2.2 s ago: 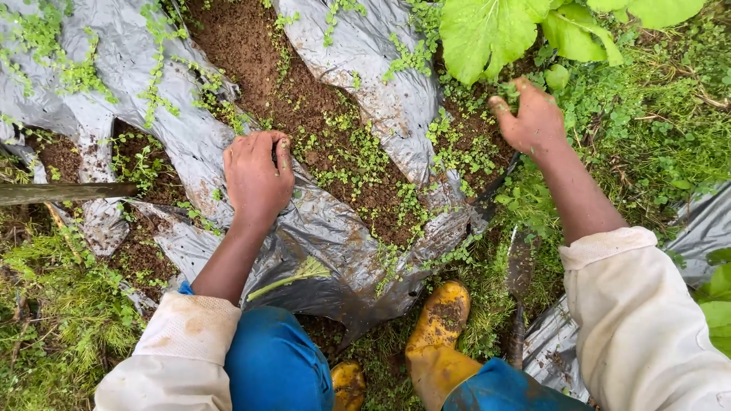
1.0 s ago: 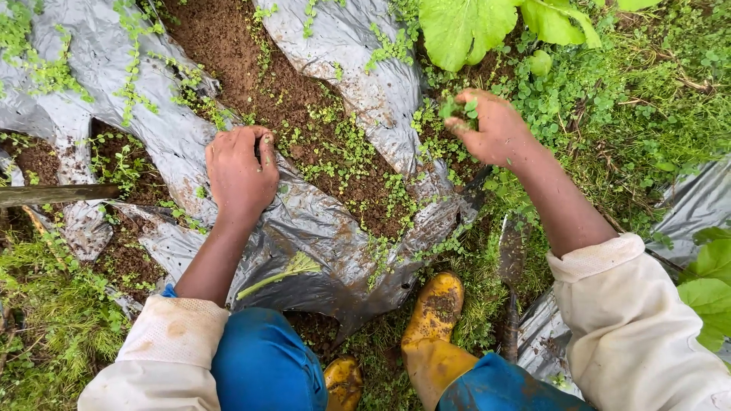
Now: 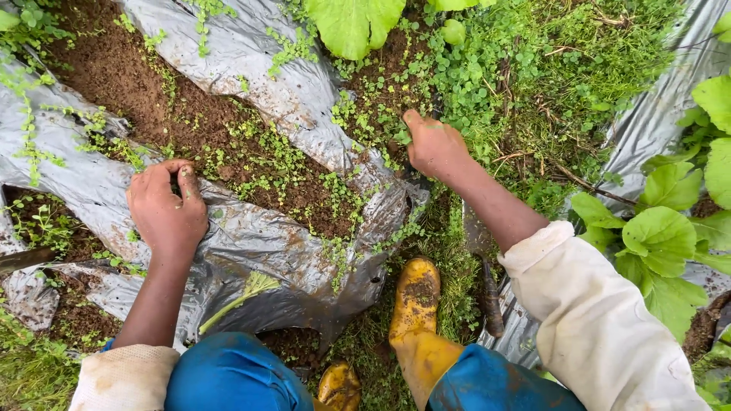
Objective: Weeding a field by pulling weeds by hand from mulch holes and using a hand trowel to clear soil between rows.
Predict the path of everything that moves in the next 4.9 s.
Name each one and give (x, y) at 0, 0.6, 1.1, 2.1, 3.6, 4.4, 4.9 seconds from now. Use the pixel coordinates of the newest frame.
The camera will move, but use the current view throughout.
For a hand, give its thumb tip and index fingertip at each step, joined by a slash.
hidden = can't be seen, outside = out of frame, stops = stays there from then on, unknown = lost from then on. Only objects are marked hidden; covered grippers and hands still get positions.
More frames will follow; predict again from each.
weed clump with muddy roots: hidden (466, 141) (477, 137) (527, 79) hidden hidden hidden
small weed tuft with roots: hidden hidden hidden hidden (483, 83) (508, 98) (498, 103)
right hand: (418, 145)/(410, 125) (443, 185)/(453, 147) (492, 147)/(483, 142) (516, 116)/(517, 114) (471, 121)/(493, 77) (497, 131)/(515, 105) (515, 132)/(513, 128)

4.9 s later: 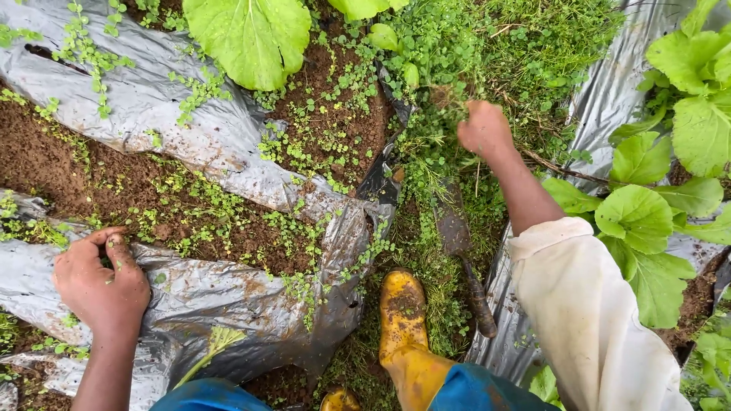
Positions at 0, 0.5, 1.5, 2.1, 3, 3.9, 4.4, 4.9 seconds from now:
muddy hand trowel: (461, 257) (461, 257) (513, 222) (453, 222) (422, 223) (469, 139) (459, 123) (455, 158)
left hand: (111, 241)/(114, 234) (111, 240)/(115, 234) (105, 240)/(111, 227) (108, 244)/(115, 230) (106, 240)/(106, 234) (117, 246)/(116, 234) (125, 239)/(122, 234) (127, 238)/(128, 235)
right hand: (470, 126)/(468, 123) (511, 159)/(510, 165) (485, 249)/(492, 246) (472, 250)/(473, 250) (448, 255)/(450, 242) (468, 156)/(459, 166) (466, 131)/(460, 147) (458, 177)/(452, 191)

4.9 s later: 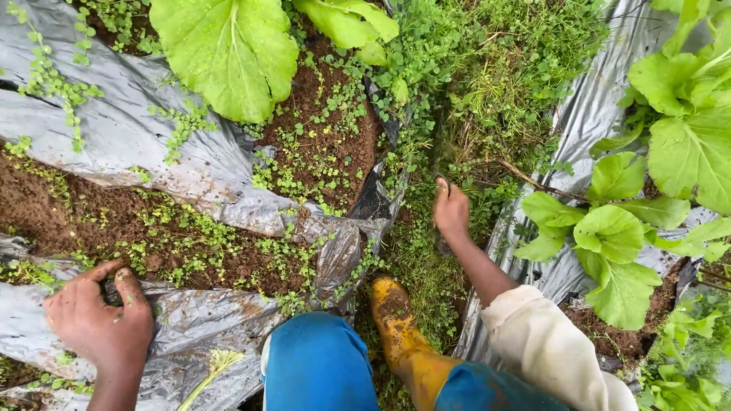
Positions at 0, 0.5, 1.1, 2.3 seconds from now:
muddy hand trowel: (441, 166) (428, 175) (434, 195) (534, 191)
right hand: (443, 185)/(438, 199) (436, 196)/(431, 208) (441, 217)/(436, 226) (496, 215)/(507, 223)

